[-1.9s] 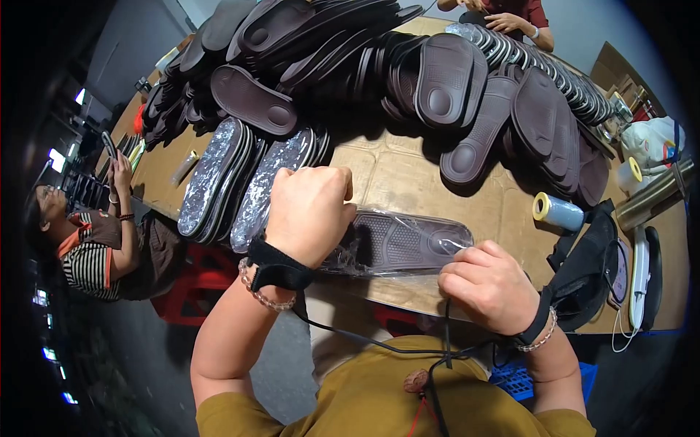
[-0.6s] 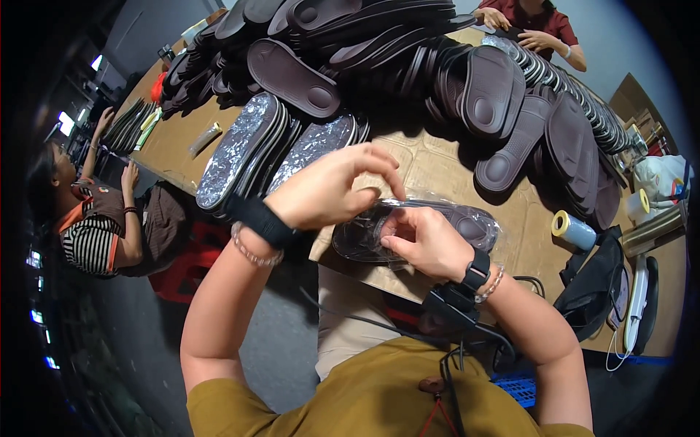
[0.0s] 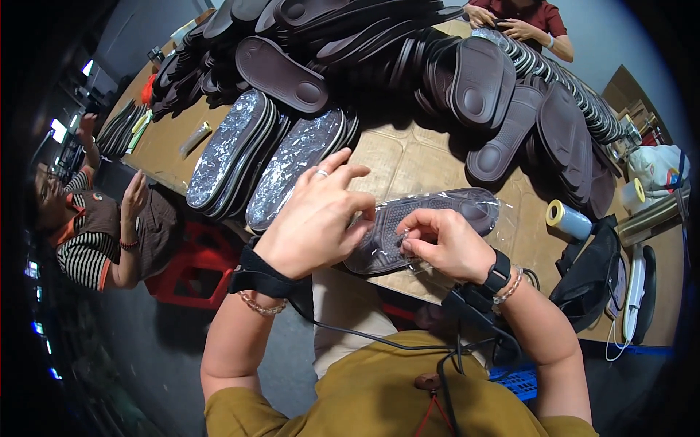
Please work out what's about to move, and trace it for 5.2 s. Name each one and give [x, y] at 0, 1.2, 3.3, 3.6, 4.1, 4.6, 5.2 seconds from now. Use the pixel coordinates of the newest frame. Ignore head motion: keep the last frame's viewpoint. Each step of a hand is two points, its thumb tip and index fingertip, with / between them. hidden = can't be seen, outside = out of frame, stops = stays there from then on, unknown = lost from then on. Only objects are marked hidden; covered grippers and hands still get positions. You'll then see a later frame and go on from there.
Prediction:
clear plastic film sheet: [416, 224] [431, 214] [427, 222] [425, 219] [420, 218] stops
left hand: [361, 227]/[363, 217] [403, 248]/[416, 208] [409, 226]/[397, 226] [405, 224]/[396, 223] [405, 223]/[398, 221] [408, 213]/[398, 216] [407, 206]/[398, 210]
right hand: [406, 242]/[403, 240] [418, 236]/[412, 232] [428, 254]/[433, 247] [424, 246]/[420, 235] [414, 245]/[426, 221] [418, 241]/[425, 235] [421, 238]/[425, 230]

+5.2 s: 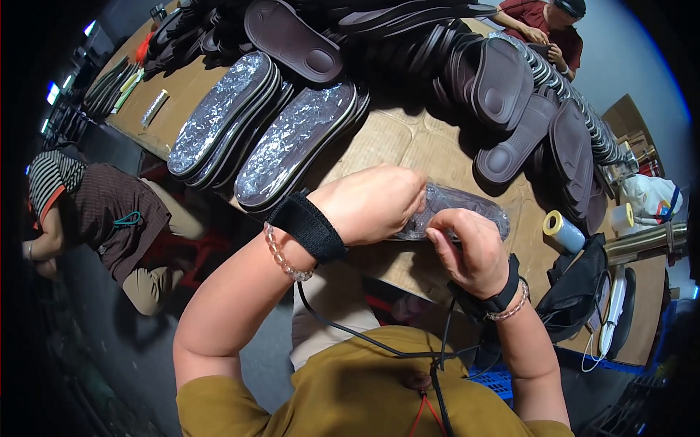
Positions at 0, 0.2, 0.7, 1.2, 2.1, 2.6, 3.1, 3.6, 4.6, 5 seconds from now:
left hand: [415, 196]/[403, 199] [416, 201]/[404, 204] [425, 195]/[410, 200] [419, 193]/[412, 206] [407, 198]/[420, 200] [403, 200]/[420, 175] [408, 191]/[417, 174] [421, 202]/[440, 164] [404, 217]/[403, 204] [418, 213]/[403, 213]
right hand: [428, 232]/[435, 225] [425, 233]/[431, 225] [428, 222]/[437, 214] [430, 225]/[433, 216] [429, 225]/[425, 215] [428, 222]/[431, 213] [413, 241]/[416, 232] [417, 208]/[428, 186] [497, 213]/[496, 212] [501, 214]/[499, 218]

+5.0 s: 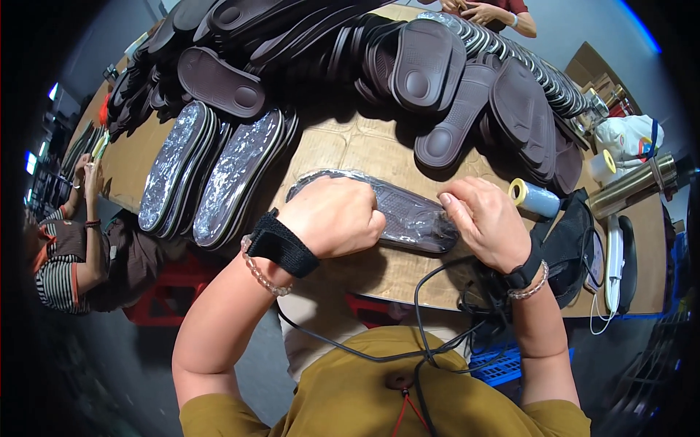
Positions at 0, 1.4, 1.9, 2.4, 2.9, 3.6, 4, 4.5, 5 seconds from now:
clear plastic film sheet: [381, 209] [379, 200] [384, 195] [396, 198] [395, 203] [389, 200] [385, 202] [377, 205] [376, 206]
left hand: [361, 218]/[351, 219] [396, 260]/[406, 205] [401, 246]/[406, 205] [401, 221]/[400, 208] [375, 226]/[380, 210] [372, 206]/[373, 205] [374, 207]/[367, 197] [347, 166]/[334, 164] [312, 182]/[300, 173]
right hand: [446, 199]/[449, 202] [435, 219]/[416, 216] [476, 212]/[473, 203] [449, 215]/[453, 203] [447, 215]/[452, 198] [453, 191]/[461, 180] [449, 189]/[460, 180] [454, 184]/[468, 180] [456, 183]/[470, 180]

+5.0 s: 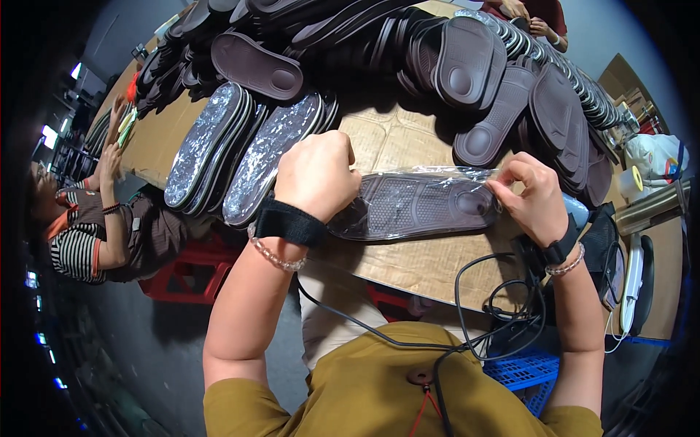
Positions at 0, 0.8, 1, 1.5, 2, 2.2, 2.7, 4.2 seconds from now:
left hand: [349, 169]/[337, 159] [347, 175]/[357, 167] [358, 189]/[364, 167] [355, 184]/[349, 162] [365, 175]/[353, 176] [366, 162]/[354, 167] [364, 167]/[353, 169] [374, 201]/[368, 147]
right hand: [492, 184]/[506, 182] [491, 182]/[502, 179] [489, 181]/[501, 178] [482, 179]/[491, 172] [487, 181]/[499, 138] [409, 244]/[400, 200] [391, 243]/[389, 209] [480, 185]/[482, 175]

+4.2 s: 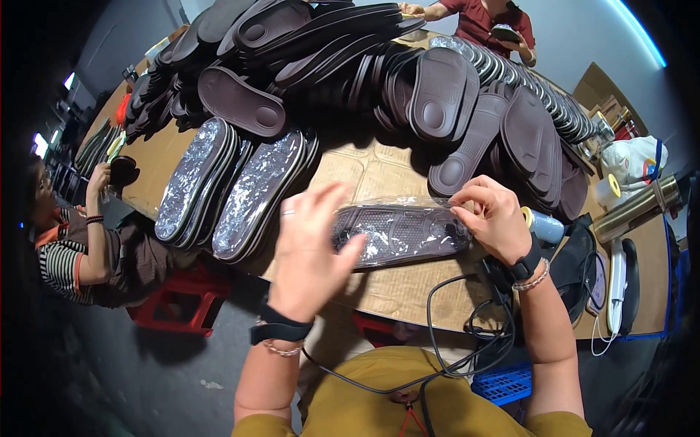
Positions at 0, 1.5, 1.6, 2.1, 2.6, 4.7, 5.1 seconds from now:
clear plastic film sheet: [394, 226] [387, 239] [387, 240] [393, 236] [389, 239] [387, 246] [389, 232]
left hand: [354, 235]/[347, 185] [320, 293]/[328, 250] [323, 298]/[313, 243] [343, 291]/[329, 241] [350, 299]/[338, 239] [343, 273]/[334, 227] [313, 277]/[293, 218]
right hand: [455, 214]/[456, 203] [465, 267]/[456, 234] [441, 289]/[439, 240] [348, 316]/[355, 258] [435, 285]/[454, 234] [441, 286]/[439, 228] [435, 293]/[441, 233]

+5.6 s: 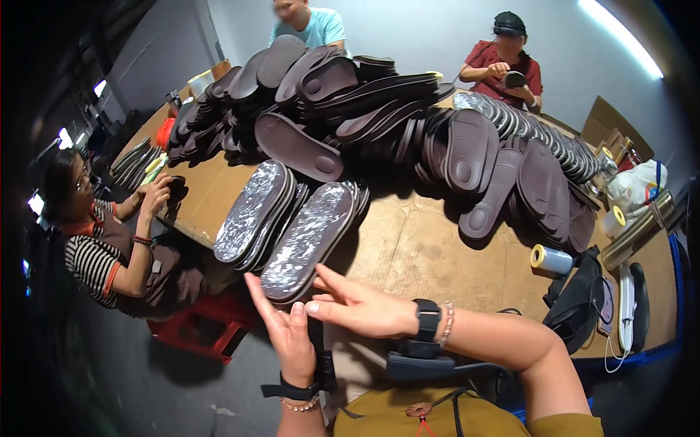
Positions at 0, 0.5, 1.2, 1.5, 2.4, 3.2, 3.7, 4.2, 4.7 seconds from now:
dark brown shoe sole: [310, 239] [309, 225] stops
clear plastic film sheet: [310, 239] [309, 225] stops
dark brown shoe sole: [297, 147] [297, 147] [386, 139] [436, 252] stops
plastic film roll with yellow core: [551, 260] [551, 260] [551, 260] [551, 260] [518, 260] [511, 266] stops
left hand: [298, 300]/[247, 272] [298, 289]/[247, 261] [285, 281]/[272, 256] [336, 288]/[325, 248] [447, 323]/[470, 301] [452, 403]/[494, 383] [442, 415]/[496, 387] [436, 404]/[499, 359] [528, 397]/[568, 348]
right hand: [299, 300]/[302, 261] [337, 169]/[353, 152] [435, 181]/[440, 176] [496, 309]/[495, 313] [527, 246]/[507, 227] [522, 255]/[500, 240] [522, 260]/[501, 243] [521, 256]/[501, 242] [517, 261]/[503, 242]

